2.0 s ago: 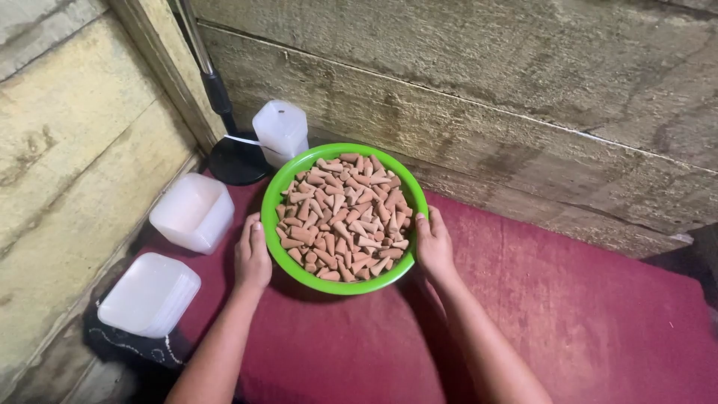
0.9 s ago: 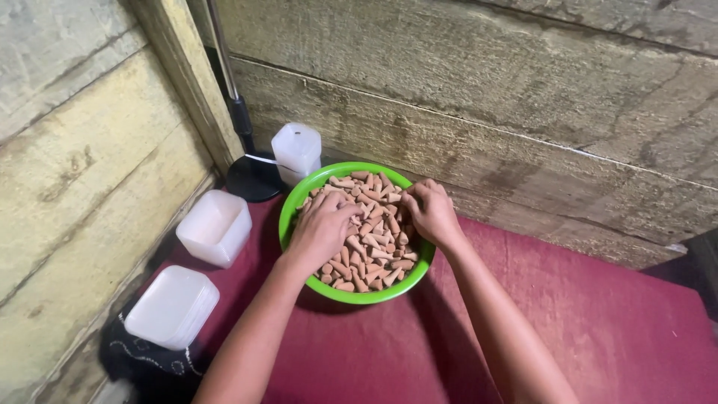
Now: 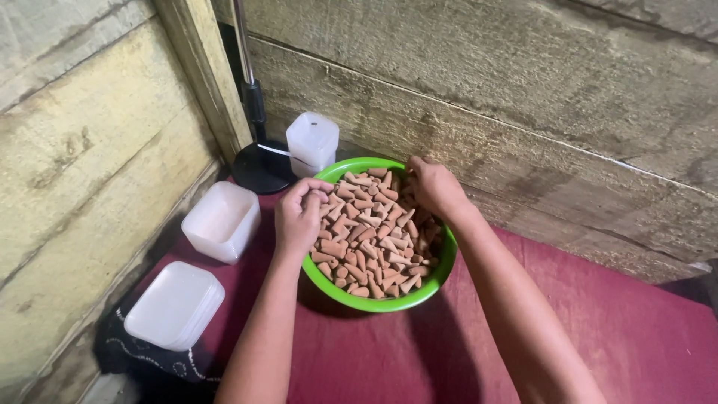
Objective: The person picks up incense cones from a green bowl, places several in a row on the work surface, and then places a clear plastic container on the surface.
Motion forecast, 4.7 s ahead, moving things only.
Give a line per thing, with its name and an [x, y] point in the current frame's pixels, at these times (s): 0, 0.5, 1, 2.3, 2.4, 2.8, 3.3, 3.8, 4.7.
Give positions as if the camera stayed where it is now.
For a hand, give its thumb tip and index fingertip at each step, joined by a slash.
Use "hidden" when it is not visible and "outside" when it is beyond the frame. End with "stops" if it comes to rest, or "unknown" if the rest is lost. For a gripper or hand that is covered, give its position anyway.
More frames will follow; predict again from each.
brown incense cone: [408, 176] [426, 217] [425, 219] [511, 238] [504, 236] [492, 236] [492, 240] [492, 240] hidden
left hand: [318, 197]/[333, 191] [360, 176]/[362, 178] [377, 173]/[364, 175] [482, 227]/[479, 233] [481, 227]/[478, 233] [482, 226]/[480, 234] [487, 225]/[483, 233] [482, 226]/[478, 235] [425, 207]/[414, 213]
right hand: [411, 181]/[410, 172] [434, 220]/[431, 210] [428, 225]/[427, 213] [504, 241]/[506, 231] [496, 242]/[498, 231] [487, 243]/[487, 233] [488, 245]/[491, 229] [487, 245]/[488, 233] [475, 225]/[472, 215]

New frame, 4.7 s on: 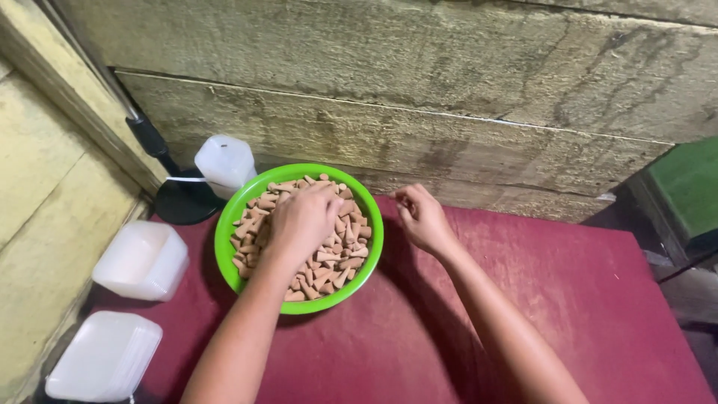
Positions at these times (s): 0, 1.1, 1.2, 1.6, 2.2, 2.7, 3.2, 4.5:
brown incense cone: hidden [360, 185] [375, 183] [437, 204] [433, 217] stops
left hand: [340, 202]/[334, 210] [325, 224]/[344, 213] [331, 226]/[347, 213] [343, 215]/[347, 210] [392, 213]/[393, 210] [406, 216]/[406, 218] [400, 204]/[405, 203] [305, 210]/[303, 214]
right hand: [396, 208]/[392, 199] [364, 195]/[362, 184] [376, 196]/[375, 185] [432, 214]/[433, 203] [432, 223]/[433, 211] [432, 225]/[432, 213] [442, 216]/[440, 205] [350, 218]/[354, 210]

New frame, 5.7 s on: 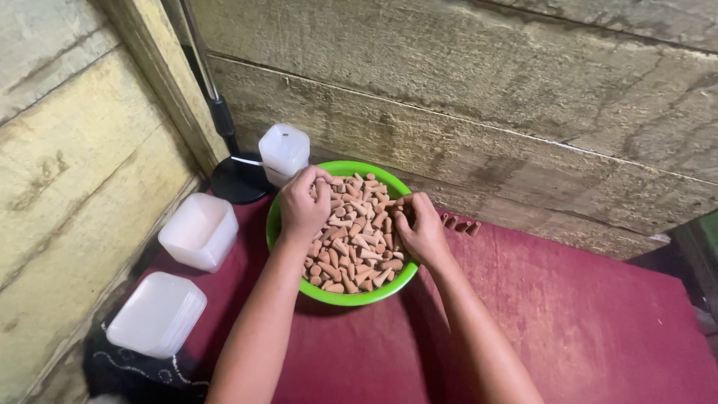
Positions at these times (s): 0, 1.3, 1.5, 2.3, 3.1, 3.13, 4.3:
brown incense cone: hidden hidden [324, 231] [433, 212] hidden hidden hidden
brown incense cone: [394, 204] [393, 208] [392, 210] [503, 243] [478, 225] stops
left hand: [320, 178]/[329, 183] [335, 244]/[330, 232] [328, 236]/[325, 225] [434, 220]/[431, 217] [436, 213]/[432, 213] [436, 213]/[431, 213] [314, 202]/[314, 193]
right hand: [398, 216]/[396, 204] [396, 220]/[395, 210] [396, 220]/[395, 210] [500, 246]/[501, 236] [478, 234]/[482, 226] [479, 234]/[483, 224] [409, 208]/[398, 206]

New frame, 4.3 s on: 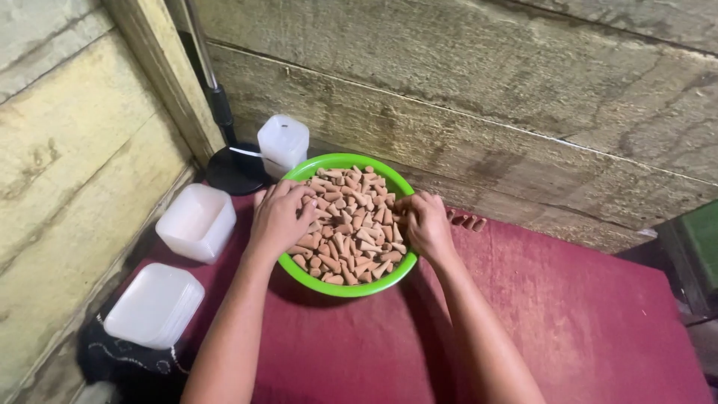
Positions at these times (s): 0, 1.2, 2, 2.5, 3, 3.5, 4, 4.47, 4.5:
brown incense cone: hidden hidden [399, 255] [425, 258] [489, 241] [505, 228] [508, 228] [501, 226] [501, 226]
brown incense cone: [401, 204] [399, 180] [411, 192] [500, 259] [539, 245] [521, 231] stops
left hand: [313, 206]/[313, 196] [343, 229]/[355, 225] [400, 265]/[400, 252] [424, 267]/[424, 254] [485, 250]/[485, 242] [502, 234]/[501, 228] [507, 231]/[505, 224] [460, 254]/[461, 237] [453, 258]/[454, 239]
right hand: [409, 213]/[398, 210] [398, 193]/[407, 186] [405, 197]/[411, 183] [498, 260]/[499, 250] [533, 245]/[532, 236] [511, 237]/[512, 228] [519, 237]/[522, 225] [517, 228]/[513, 221] [512, 228]/[508, 221]

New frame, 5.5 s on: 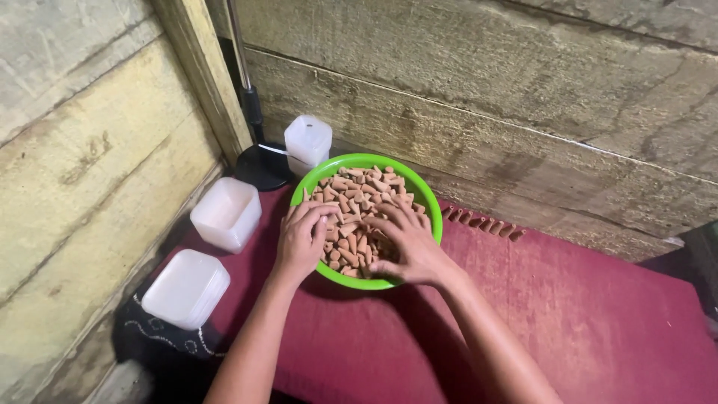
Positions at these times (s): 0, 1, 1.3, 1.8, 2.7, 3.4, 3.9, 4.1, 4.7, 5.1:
brown incense cone: hidden hidden [380, 250] [388, 240] [380, 213] [414, 205] [411, 208] [414, 209] [411, 209] hidden
left hand: [322, 219]/[337, 211] [310, 219]/[333, 213] [307, 222]/[332, 212] [306, 220]/[331, 209] [309, 223]/[333, 212] [334, 178]/[343, 170] [355, 203]/[349, 185] [365, 228]/[357, 205] [384, 277]/[388, 253] [303, 234]/[294, 200]
right hand: [365, 273]/[363, 224] [376, 268]/[379, 262] [381, 276]/[385, 270] [394, 246]/[389, 226] [383, 216]/[376, 209] [423, 209]/[416, 199] [422, 211]/[416, 204] [424, 213]/[417, 207] [423, 217]/[418, 212] [445, 214]/[448, 199]

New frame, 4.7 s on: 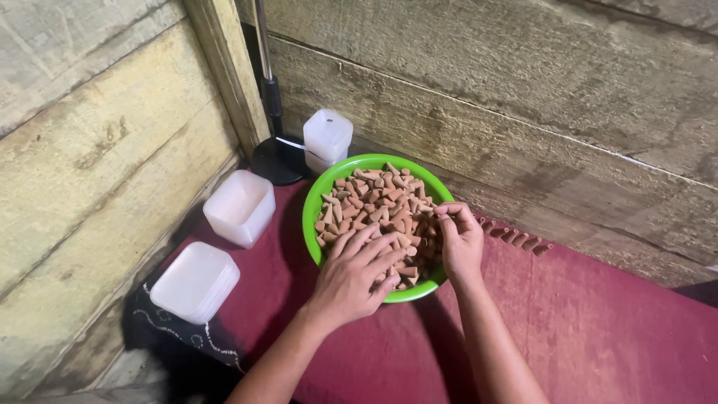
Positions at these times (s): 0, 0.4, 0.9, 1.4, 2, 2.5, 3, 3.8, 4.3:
green plastic bowl: [379, 228] [379, 228] [372, 230] [353, 245] [344, 250] stops
brown incense cone: hidden hidden hidden hidden hidden hidden [327, 196] [302, 200] [300, 197]
left hand: [399, 278]/[404, 254] [318, 228]/[310, 194] [300, 234]/[297, 213] [287, 257]/[271, 233] [303, 260]/[314, 249] [351, 232]/[355, 213] [328, 209]/[326, 200] [287, 201]/[288, 195] [283, 194]/[285, 188]
right hand: [442, 218]/[437, 213] [465, 217]/[469, 201] [446, 224]/[440, 223] [432, 234]/[440, 212] [367, 248]/[354, 245] [409, 231]/[393, 223] [415, 238]/[404, 234] [399, 239]/[399, 221] [333, 245]/[324, 220]

